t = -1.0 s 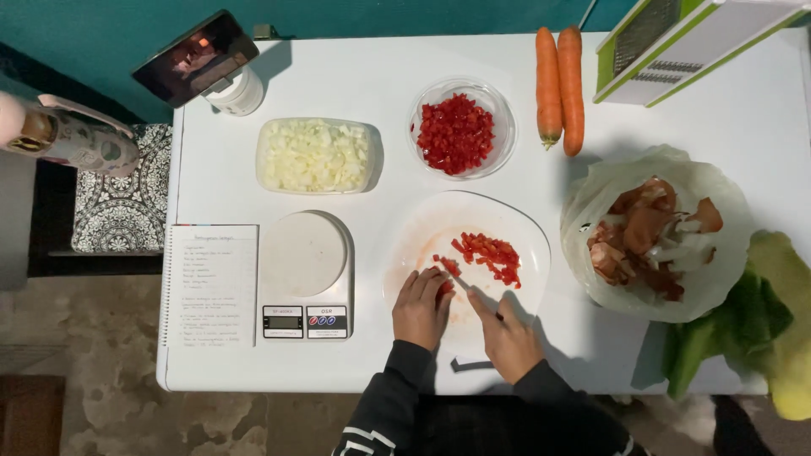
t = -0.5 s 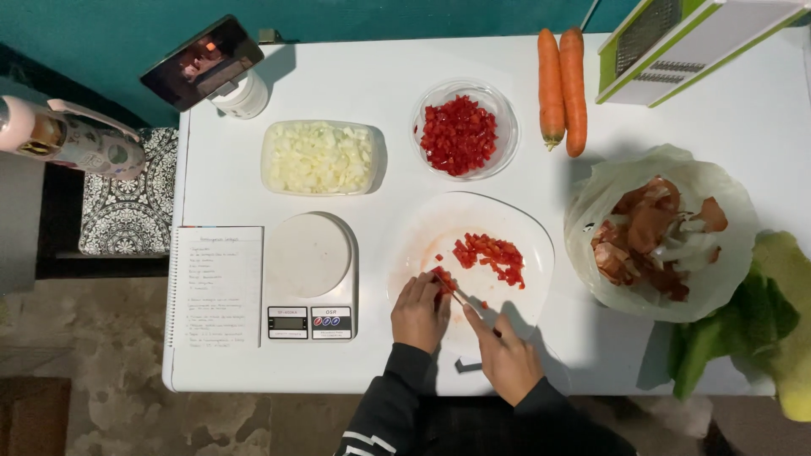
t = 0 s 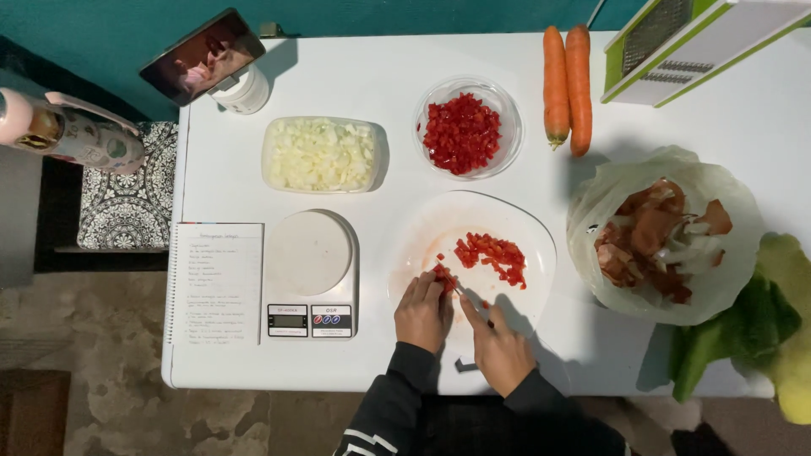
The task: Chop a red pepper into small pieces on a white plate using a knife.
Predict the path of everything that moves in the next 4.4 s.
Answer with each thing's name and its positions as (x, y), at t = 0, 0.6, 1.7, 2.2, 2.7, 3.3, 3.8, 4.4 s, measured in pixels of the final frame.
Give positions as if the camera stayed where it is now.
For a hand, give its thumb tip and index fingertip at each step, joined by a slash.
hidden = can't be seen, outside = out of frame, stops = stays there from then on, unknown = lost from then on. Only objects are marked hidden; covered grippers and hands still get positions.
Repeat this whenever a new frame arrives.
small kitchen knife: (466, 296) (466, 296) (456, 285) (461, 295) (464, 276) (473, 308) (462, 292) (482, 316)
left hand: (449, 296)/(441, 287) (447, 297)/(435, 271) (452, 294)/(439, 278) (452, 296)/(440, 279) (450, 298)/(440, 280) (455, 299)/(446, 288) stops
right hand: (479, 329)/(465, 297) (480, 331)/(466, 297) (469, 319)/(456, 287) (476, 326)/(465, 295) (488, 314)/(475, 282) (489, 345)/(477, 312) (480, 329)/(466, 296) (506, 353)/(486, 320)

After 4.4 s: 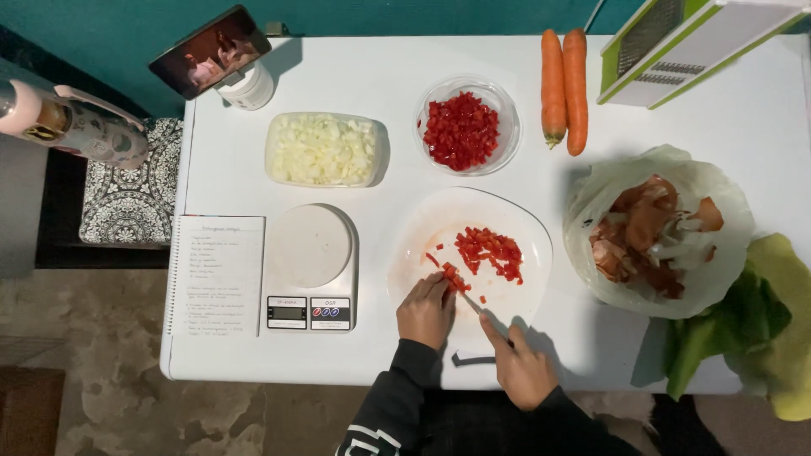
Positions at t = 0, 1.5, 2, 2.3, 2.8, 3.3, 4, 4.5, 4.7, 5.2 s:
small kitchen knife: (479, 312) (457, 285) (465, 299) (465, 289) (463, 304) (453, 294) (471, 289) (465, 306) (460, 299) (458, 297)
right hand: (503, 348)/(483, 315) (476, 324)/(460, 291) (485, 333)/(467, 300) (491, 326)/(474, 294) (484, 338)/(468, 307) (478, 327)/(460, 293) (493, 326)/(480, 295) (487, 338)/(470, 307) (485, 333)/(466, 302) (481, 330)/(460, 298)

